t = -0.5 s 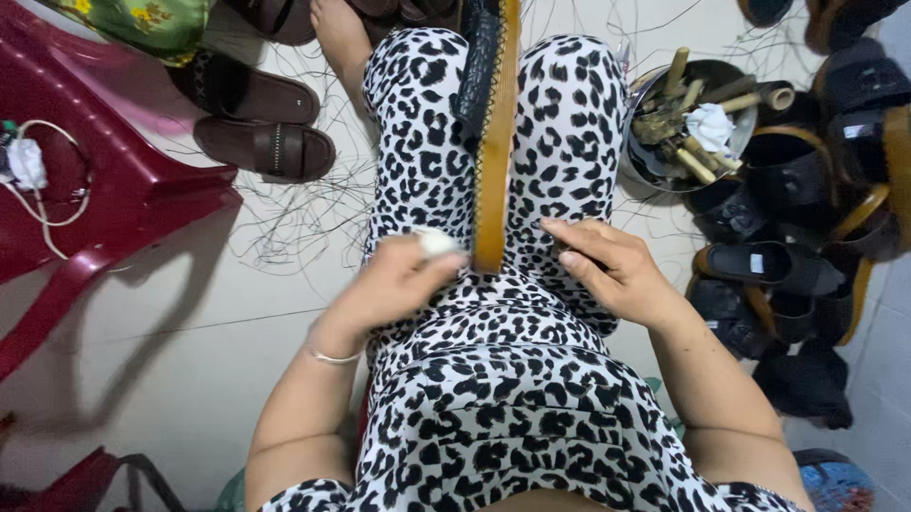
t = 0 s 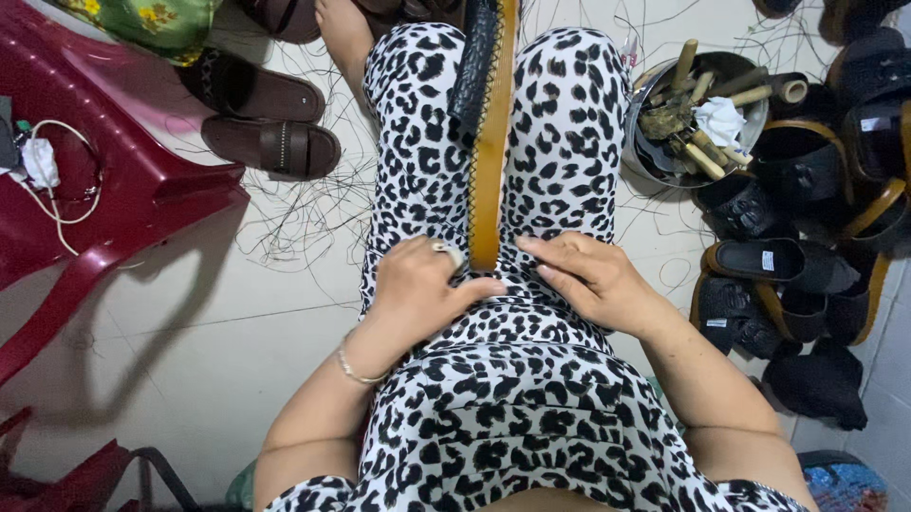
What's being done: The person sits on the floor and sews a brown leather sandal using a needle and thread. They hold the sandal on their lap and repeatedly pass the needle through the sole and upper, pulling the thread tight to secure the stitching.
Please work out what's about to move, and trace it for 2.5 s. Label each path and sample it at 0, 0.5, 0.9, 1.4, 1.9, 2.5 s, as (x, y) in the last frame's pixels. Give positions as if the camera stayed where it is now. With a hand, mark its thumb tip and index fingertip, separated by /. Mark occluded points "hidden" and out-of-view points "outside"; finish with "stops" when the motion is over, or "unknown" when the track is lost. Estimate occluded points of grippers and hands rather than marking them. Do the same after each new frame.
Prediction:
black sandal with tan sole: (490, 128) (489, 133) (482, 134) (483, 130) (483, 125) (476, 155)
stitching needle (awl): (521, 246) (510, 259) (500, 254) (497, 252) (506, 225) (504, 243)
left hand: (502, 292)/(452, 281) (512, 276)/(461, 277) (510, 275)/(460, 282) (515, 276)/(462, 286) (526, 275)/(467, 284) (434, 240)/(442, 236)
right hand: (544, 266)/(522, 241) (533, 268)/(505, 248) (509, 262)/(493, 247) (503, 257)/(495, 243) (510, 230)/(500, 204) (504, 254)/(507, 219)

